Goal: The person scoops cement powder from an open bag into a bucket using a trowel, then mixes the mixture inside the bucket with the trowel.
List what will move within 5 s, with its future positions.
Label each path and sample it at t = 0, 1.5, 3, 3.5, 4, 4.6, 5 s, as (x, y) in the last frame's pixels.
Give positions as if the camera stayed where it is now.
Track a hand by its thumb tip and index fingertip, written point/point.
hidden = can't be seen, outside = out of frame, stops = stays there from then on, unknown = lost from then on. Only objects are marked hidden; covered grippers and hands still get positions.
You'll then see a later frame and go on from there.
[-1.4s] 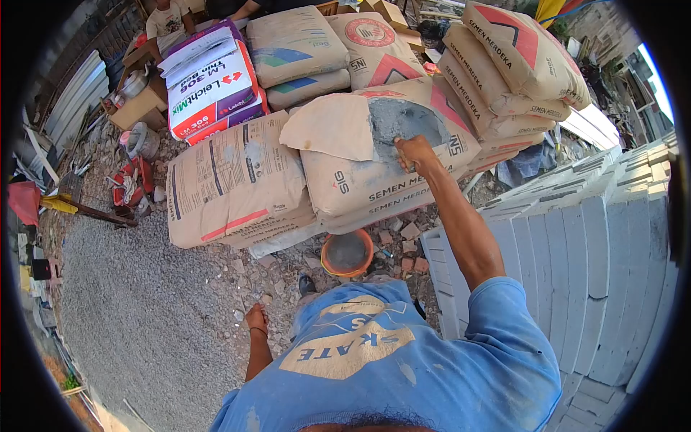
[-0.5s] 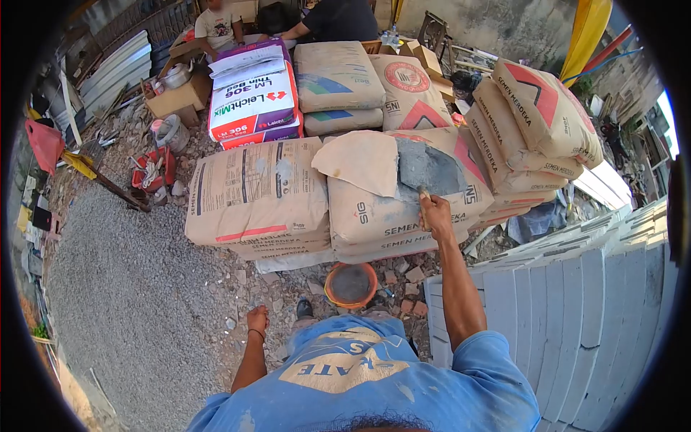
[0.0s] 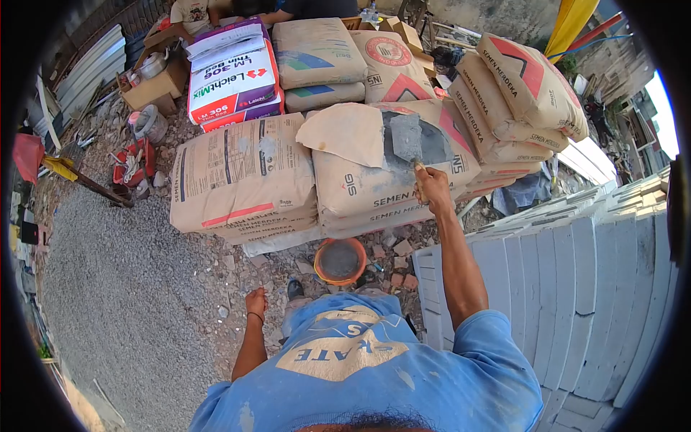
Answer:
metal trowel with wooden handle: (410, 149) (352, 267) (342, 261) (346, 261) (413, 227) (419, 148) (413, 152)
left hand: (262, 283)/(266, 289) (315, 302)/(310, 294) (323, 306)/(318, 297) (320, 303)/(313, 296) (308, 279)/(302, 278) (281, 277)/(278, 281) (275, 286)/(274, 291)
right hand: (418, 163)/(415, 172) (353, 279)/(355, 282) (342, 267)/(342, 275) (352, 267)/(346, 271) (436, 253)/(434, 261) (429, 157)/(437, 159) (417, 156)/(426, 168)

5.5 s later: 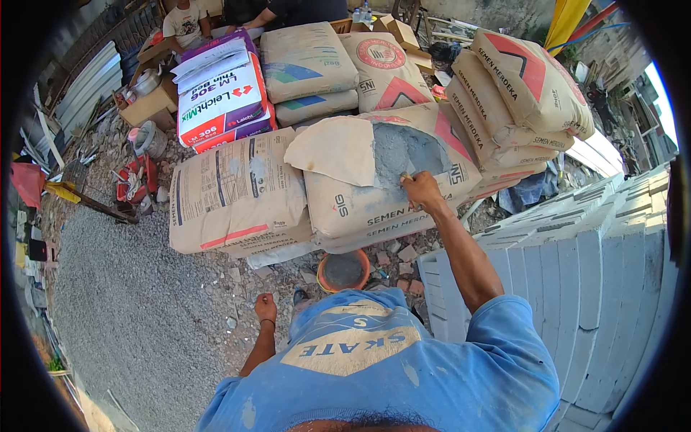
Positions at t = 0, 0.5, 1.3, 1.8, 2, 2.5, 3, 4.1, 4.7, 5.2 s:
metal trowel with wooden handle: (399, 173) (388, 167) (401, 158) (412, 179) (405, 202) (371, 280) (349, 273) (348, 273) (343, 273) (395, 268)
left hand: (268, 288)/(266, 291) (266, 288)/(265, 292) (265, 294)/(263, 298) (275, 295)/(273, 297) (281, 294)/(279, 295) (311, 298)/(306, 297) (321, 315)/(317, 306) (318, 318)/(316, 308) (317, 315)/(312, 307) (290, 301)/(284, 297)
right hand: (402, 176)/(409, 191) (390, 167)/(393, 180) (407, 170)/(404, 180) (420, 198)/(417, 210) (416, 228)/(412, 240) (382, 304)/(381, 310) (350, 284)/(351, 288) (345, 280)/(346, 286) (350, 280)/(344, 281) (419, 292)/(416, 301)

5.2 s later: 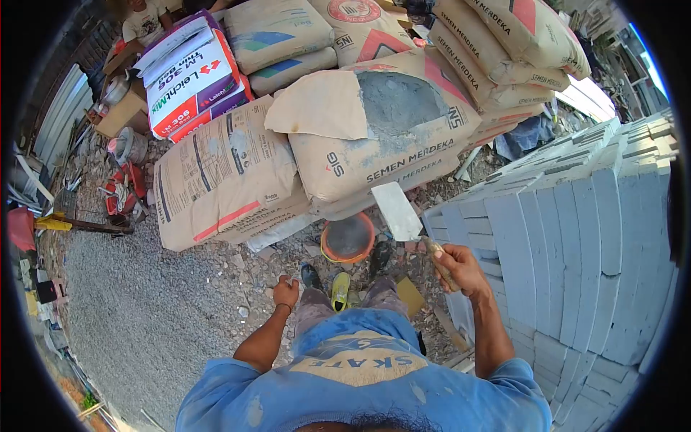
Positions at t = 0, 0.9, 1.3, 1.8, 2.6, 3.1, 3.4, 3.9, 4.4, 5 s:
metal trowel with wooden handle: (406, 225) (402, 114) (387, 115) (374, 113) (400, 109) (395, 151) (384, 226) (366, 246) (355, 244) (353, 244)
left hand: (297, 279)/(290, 276) (292, 321)/(298, 326) (267, 303)/(271, 308) (262, 297)/(268, 301) (261, 284)/(264, 288) (289, 265)/(288, 268) (304, 272)/(299, 271) (319, 287)/(313, 278) (325, 298)/(320, 288) (326, 296)/(320, 288)
right hand: (437, 249)/(435, 260) (408, 118)/(422, 121) (389, 121)/(398, 134) (376, 110)/(380, 124) (412, 125)/(409, 133) (419, 183)/(415, 196) (398, 257)/(394, 265) (377, 263)/(378, 265) (360, 252)/(364, 252) (356, 250)/(359, 258)

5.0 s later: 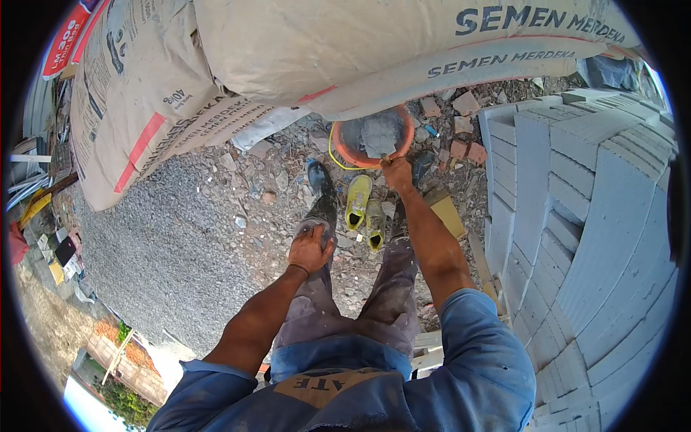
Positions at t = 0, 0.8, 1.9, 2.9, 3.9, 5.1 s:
metal trowel with wooden handle: (381, 147) (354, 184) hidden hidden hidden (390, 147)
left hand: (331, 238)/(322, 224) (303, 225)/(293, 213) (292, 278)/(298, 283) (220, 213)/(222, 211) (227, 218)/(233, 220) (322, 225)/(313, 218)
right hand: (385, 157)/(389, 170) (381, 203)/(368, 212) unknown

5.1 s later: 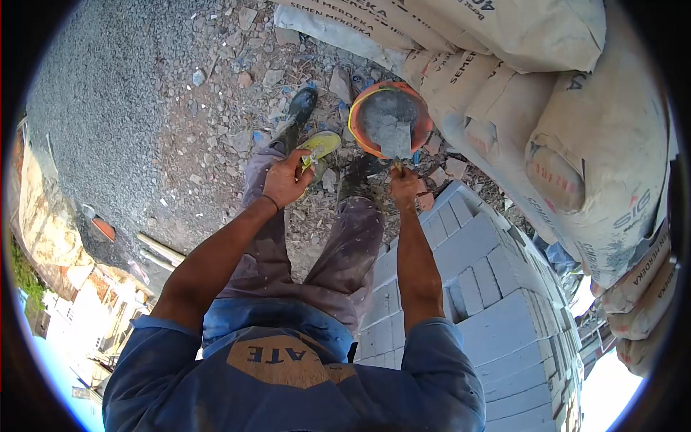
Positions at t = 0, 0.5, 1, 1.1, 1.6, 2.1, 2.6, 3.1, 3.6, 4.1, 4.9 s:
metal trowel with wooden handle: (396, 149) (396, 142) (399, 121) (402, 111) (387, 118) (377, 127) (403, 106) (399, 128) (379, 118) (404, 114) (378, 120)
left hand: (311, 166)/(307, 152) (292, 194)/(289, 178) (299, 188)/(293, 173) (300, 188)/(294, 172) (297, 182)/(291, 167) stops
right hand: (393, 165)/(395, 172) (399, 155)/(401, 168) (407, 147)/(414, 140) (408, 129)/(415, 123) (383, 132)/(385, 130) (379, 141)/(382, 138) (403, 121)/(403, 114) (390, 138)/(398, 142) (376, 131)/(382, 131) (402, 128)/(404, 121) (376, 133)/(381, 133)

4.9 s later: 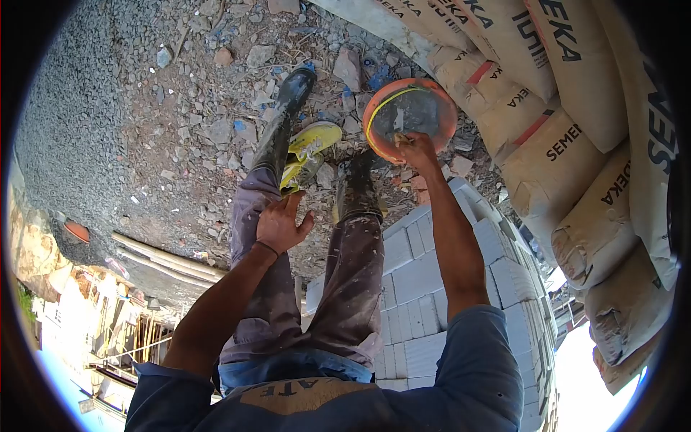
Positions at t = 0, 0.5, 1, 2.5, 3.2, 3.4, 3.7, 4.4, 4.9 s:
metal trowel with wooden handle: (399, 124) (417, 119) (421, 132) (415, 126) (427, 110) (426, 108) (423, 126) (402, 137) (426, 110)
right hand: (397, 141)/(401, 139) (421, 122)/(417, 126) (411, 139)/(420, 143) (414, 144)/(417, 138) (422, 134)/(424, 116) (426, 131)/(426, 117) (418, 144)/(424, 137) (405, 155)/(408, 149) (428, 132)/(430, 117)

